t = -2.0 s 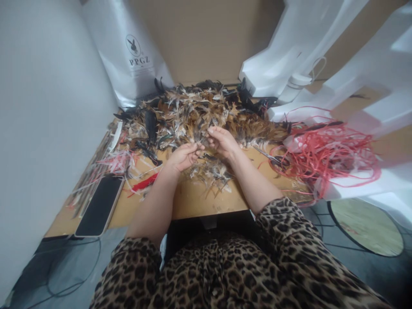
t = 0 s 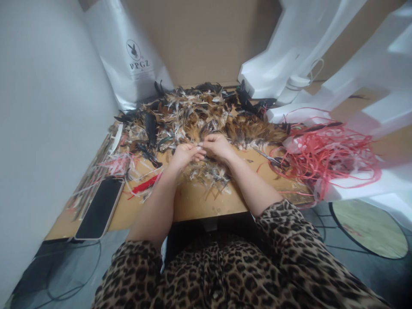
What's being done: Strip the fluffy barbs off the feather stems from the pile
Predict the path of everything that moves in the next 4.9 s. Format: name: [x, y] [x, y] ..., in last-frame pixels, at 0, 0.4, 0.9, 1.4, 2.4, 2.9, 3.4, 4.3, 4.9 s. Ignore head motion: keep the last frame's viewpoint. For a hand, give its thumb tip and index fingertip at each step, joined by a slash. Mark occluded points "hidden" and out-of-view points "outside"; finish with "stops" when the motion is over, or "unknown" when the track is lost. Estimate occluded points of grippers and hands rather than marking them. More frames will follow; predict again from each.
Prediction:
bunch of brown feathers: [193, 136] [195, 138] [196, 138] [198, 136] [197, 136] [188, 135] [181, 128] [171, 126] [178, 131]
left hand: [203, 148]/[203, 151] [204, 152]/[204, 155] [201, 153]/[203, 155] [204, 151]/[204, 152] [202, 149]/[203, 152] [196, 144]/[199, 143] [188, 138]/[191, 139] [179, 135]/[181, 134] [187, 139]/[189, 138]
right hand: [199, 143]/[203, 146] [199, 146]/[204, 148] [197, 146]/[204, 148] [198, 145]/[208, 147] [199, 144]/[204, 145] [198, 150]/[196, 143] [202, 143]/[202, 139] [197, 141]/[200, 142] [202, 134]/[204, 134]

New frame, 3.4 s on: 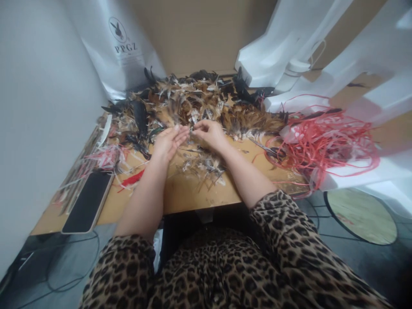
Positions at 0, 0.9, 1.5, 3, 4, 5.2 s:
bunch of brown feathers: [171, 116] [160, 115] [167, 119] [169, 119] [167, 118] [175, 122]
left hand: [179, 127]/[182, 128] [169, 123]/[171, 123] [178, 129]/[180, 127] [180, 129]/[182, 128] [180, 127]/[179, 128] [186, 131]/[188, 133]
right hand: [194, 132]/[195, 129] [190, 131]/[193, 132] [194, 122]/[196, 123] [200, 118]/[196, 117] [186, 130]/[190, 133] [186, 126]/[187, 128]

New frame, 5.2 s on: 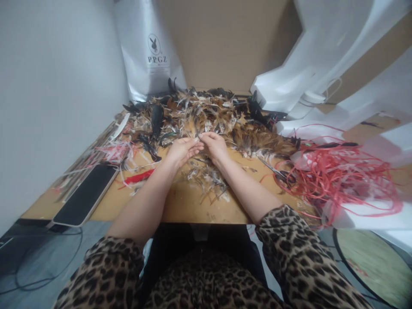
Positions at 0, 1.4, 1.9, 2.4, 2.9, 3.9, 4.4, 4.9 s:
bunch of brown feathers: [191, 129] [193, 126] [198, 128] [200, 132] [201, 128] [198, 127] [179, 119] [175, 120]
left hand: [199, 140]/[200, 142] [201, 140]/[200, 143] [203, 144]/[203, 150] [204, 148]/[203, 152] [205, 145]/[203, 148] [202, 143]/[201, 148] [188, 131]/[190, 133] [184, 129]/[186, 131]
right hand: [200, 135]/[201, 136] [199, 142]/[198, 140] [202, 138]/[204, 143] [196, 143]/[200, 145] [196, 139]/[200, 141] [199, 138]/[204, 141] [214, 130]/[214, 132] [197, 148]/[194, 147]

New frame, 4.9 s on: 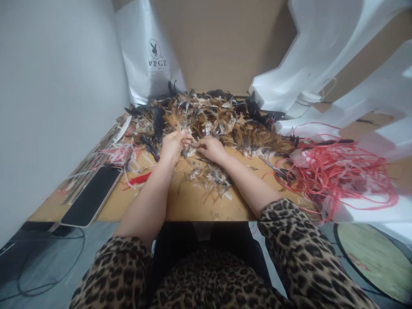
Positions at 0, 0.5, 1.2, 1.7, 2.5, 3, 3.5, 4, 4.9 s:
bunch of brown feathers: [176, 121] [183, 125] [188, 128] [189, 126] [196, 128] [197, 129] [173, 117] stops
single fluffy feather: [194, 150] [202, 139] [208, 130] [199, 135] hidden hidden hidden hidden hidden
single dark feather: hidden hidden hidden hidden hidden hidden hidden [185, 153] [192, 147]
left hand: [185, 130]/[188, 132] [193, 136]/[193, 138] [194, 139]/[194, 139] [194, 137]/[195, 137] [200, 141]/[201, 144] [203, 143]/[202, 147] [183, 128]/[184, 130] stops
right hand: [199, 148]/[196, 147] [205, 139]/[203, 140] [212, 131]/[211, 127] [200, 136]/[201, 137] [200, 136]/[203, 139] [201, 135]/[202, 138] [196, 144]/[196, 145] [188, 156]/[188, 156] [194, 150]/[195, 151]

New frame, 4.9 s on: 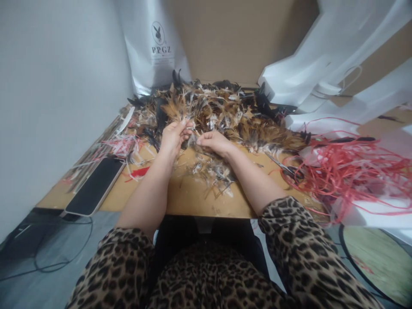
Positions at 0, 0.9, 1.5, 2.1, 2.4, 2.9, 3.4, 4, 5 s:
bunch of brown feathers: [176, 111] [184, 116] [188, 118] [196, 124] [198, 121] [202, 120] [205, 120] [208, 121] [204, 119]
single dark feather: [195, 141] [200, 132] [203, 131] [204, 134] [206, 125] hidden hidden hidden hidden
left hand: [187, 120]/[188, 122] [189, 128]/[192, 123] [194, 130]/[196, 129] [201, 140]/[204, 139] [202, 133]/[202, 138] [205, 135]/[206, 139] [206, 136]/[204, 141] [206, 138]/[207, 141] [206, 134]/[206, 140]
right hand: [197, 144]/[198, 145] [204, 135]/[203, 130] [205, 132]/[205, 130] [207, 136]/[207, 133] [207, 130]/[207, 129] [205, 130]/[208, 132] [200, 135]/[202, 135] [201, 133]/[204, 134] unknown

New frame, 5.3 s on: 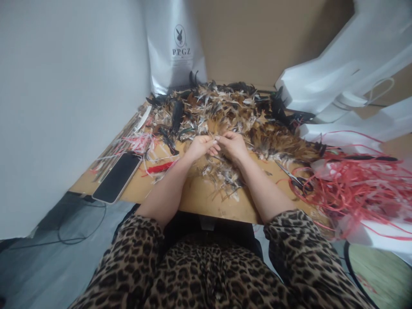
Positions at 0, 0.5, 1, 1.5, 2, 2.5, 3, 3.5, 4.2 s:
bunch of brown feathers: [218, 125] [213, 120] [166, 95] [144, 101] [203, 129] [207, 133] [210, 137] [212, 141] [221, 146]
single brown feather: hidden hidden hidden [174, 152] [216, 141] [219, 148] [218, 147] [217, 151] [218, 161]
left hand: [219, 141]/[218, 147] [215, 134]/[216, 139] [180, 109]/[182, 113] [162, 118]/[165, 120] [206, 144]/[210, 145] [211, 146]/[213, 147] [214, 150]/[212, 154] [216, 154]/[213, 158] [220, 170]/[214, 175]
right hand: [216, 137]/[220, 141] [220, 133]/[217, 132] [184, 151]/[179, 151] [177, 149]/[175, 150] [223, 141]/[220, 143] [225, 148]/[224, 150] [226, 147]/[223, 149] [224, 146]/[221, 149] [218, 158]/[217, 159]

